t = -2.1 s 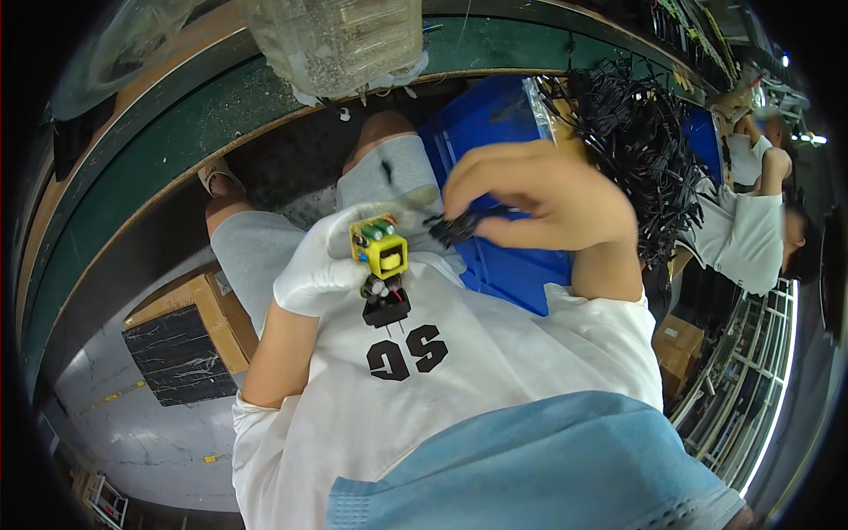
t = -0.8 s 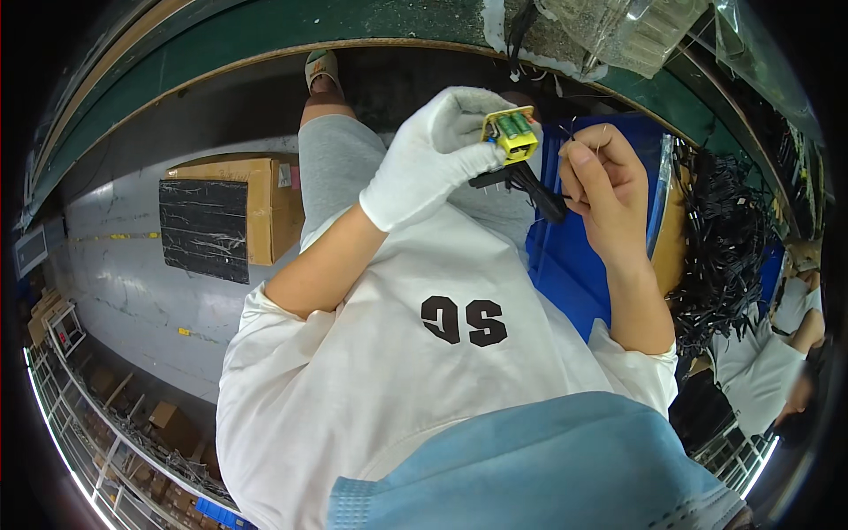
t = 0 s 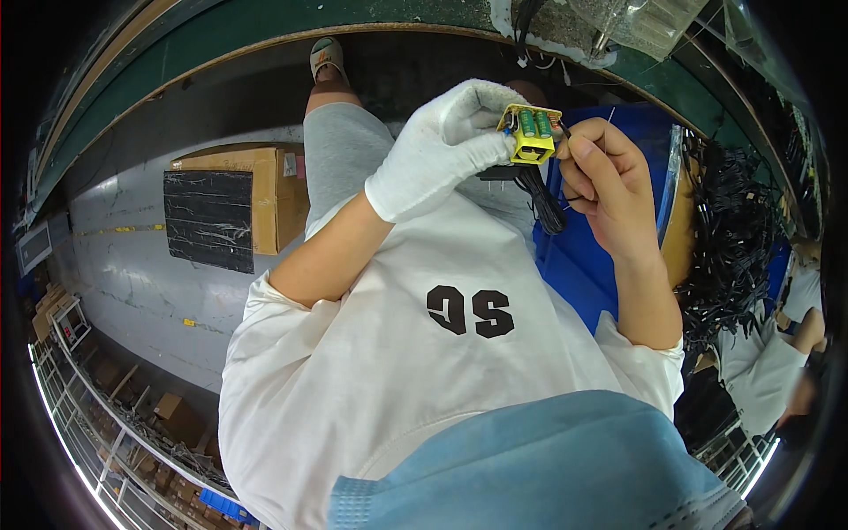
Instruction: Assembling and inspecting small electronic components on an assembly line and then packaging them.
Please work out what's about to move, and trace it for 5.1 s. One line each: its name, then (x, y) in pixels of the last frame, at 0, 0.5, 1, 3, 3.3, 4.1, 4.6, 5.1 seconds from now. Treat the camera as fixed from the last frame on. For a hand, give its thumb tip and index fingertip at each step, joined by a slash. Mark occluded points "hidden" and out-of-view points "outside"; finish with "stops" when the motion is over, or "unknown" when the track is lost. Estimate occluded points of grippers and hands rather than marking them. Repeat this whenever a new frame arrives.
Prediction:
circuit board with yellow transformer and plug: (530, 135) (542, 144) (528, 142) (583, 90) (583, 91) (580, 89) (534, 95) hidden
bundled black cable: (543, 203) (552, 210) (481, 186) hidden hidden hidden hidden hidden
thin solder wire: (610, 121) (619, 120) (565, 200) (620, 181) (618, 179) (615, 163) (595, 208) hidden
left hand: (515, 154)/(517, 103) (523, 167)/(533, 122) (526, 151)/(533, 108) (604, 101)/(591, 66) (605, 102)/(592, 66) (605, 100)/(599, 63) (552, 108)/(548, 71) unknown
right hand: (573, 144)/(560, 152) (574, 144)/(569, 154) (560, 132)/(546, 126) (628, 102)/(638, 99) (628, 104)/(633, 99) (629, 99)/(629, 87) (649, 158)/(642, 143) (537, 158)/(536, 169)

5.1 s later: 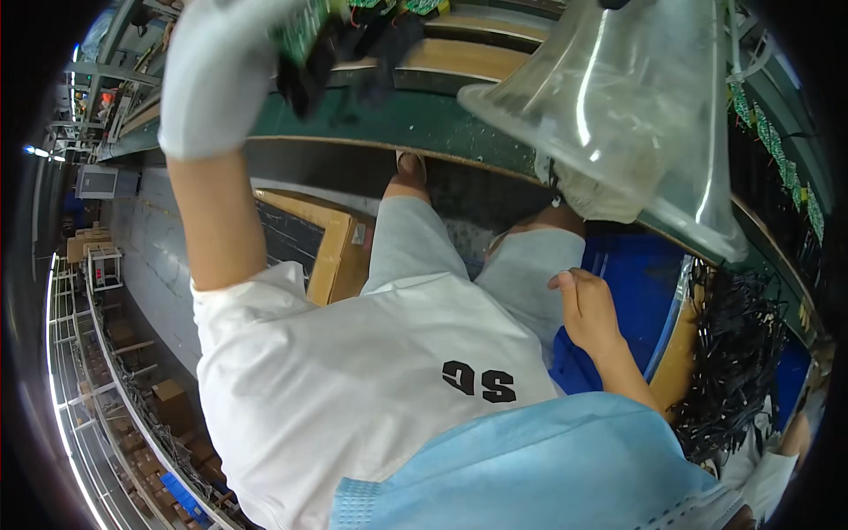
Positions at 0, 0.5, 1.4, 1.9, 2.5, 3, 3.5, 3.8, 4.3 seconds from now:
circuit board with yellow transformer and plug: hidden hidden hidden (445, 163) (504, 229) (555, 255) (563, 258) (561, 254) (559, 252)
thin solder wire: hidden hidden hidden (666, 330) (642, 327) (599, 323) (588, 321) (583, 310) (578, 305)
left hand: outside outside (503, 35)/outside (452, 181)/(437, 118) (500, 251)/(509, 199) (541, 280)/(552, 233) (551, 279)/(554, 234) (548, 277)/(551, 229) (546, 276)/(549, 226)
right hand: (560, 279)/(559, 287) (560, 280)/(556, 283) (698, 250)/(698, 248) (748, 254)/(746, 266) (770, 304)/(770, 296) (612, 282)/(618, 278) (604, 278)/(615, 275) (603, 271)/(613, 270) (598, 273)/(603, 275)

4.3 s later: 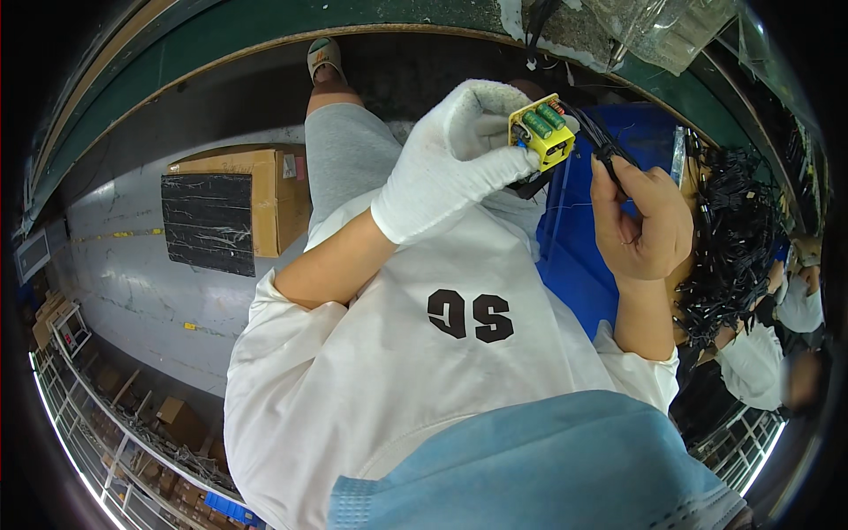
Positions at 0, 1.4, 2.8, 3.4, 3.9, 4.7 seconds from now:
circuit board with yellow transformer and plug: (543, 134) (525, 136) (584, 102) stops
bundled black cable: (607, 152) (554, 166) hidden (492, 148) (488, 149) (477, 149)
thin solder wire: (582, 204) (577, 208) (628, 193) (633, 182) (626, 178) (626, 179)
left hand: (532, 169)/(521, 101) (529, 143)/(517, 83) (595, 104)/(588, 73) (599, 112)/(584, 80) (601, 114)/(590, 77) (601, 113)/(599, 82)
right hand: (601, 159)/(615, 162) (580, 148)/(580, 141) (638, 129)/(642, 120) (646, 126)/(647, 112) (638, 123)/(638, 106) (636, 126)/(638, 112)

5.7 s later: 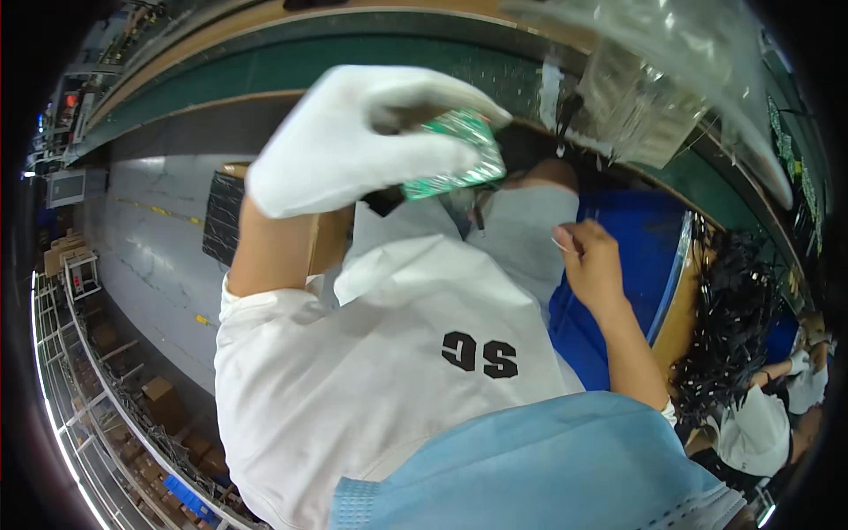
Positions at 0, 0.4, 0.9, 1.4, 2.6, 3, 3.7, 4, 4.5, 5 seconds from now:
circuit board with yellow transformer and plug: hidden hidden hidden outside (450, 153) (496, 204) (529, 224) (546, 252) (526, 193) (541, 208)
bundled black cable: hidden hidden hidden hidden hidden (775, 232) (563, 251) (567, 210) (550, 241) (551, 265)
thin solder wire: hidden hidden hidden hidden (661, 300) (714, 303) (575, 286) (578, 259) (572, 272) (601, 195)
right hand: (561, 236)/(559, 234) (547, 236)/(523, 275) (527, 257)/(519, 264) (534, 253)/(528, 255) (724, 211)/(736, 216) (769, 261)/(781, 234) (576, 269)/(563, 242) (572, 216)/(569, 196) (582, 218)/(576, 216) (577, 225)/(570, 233)

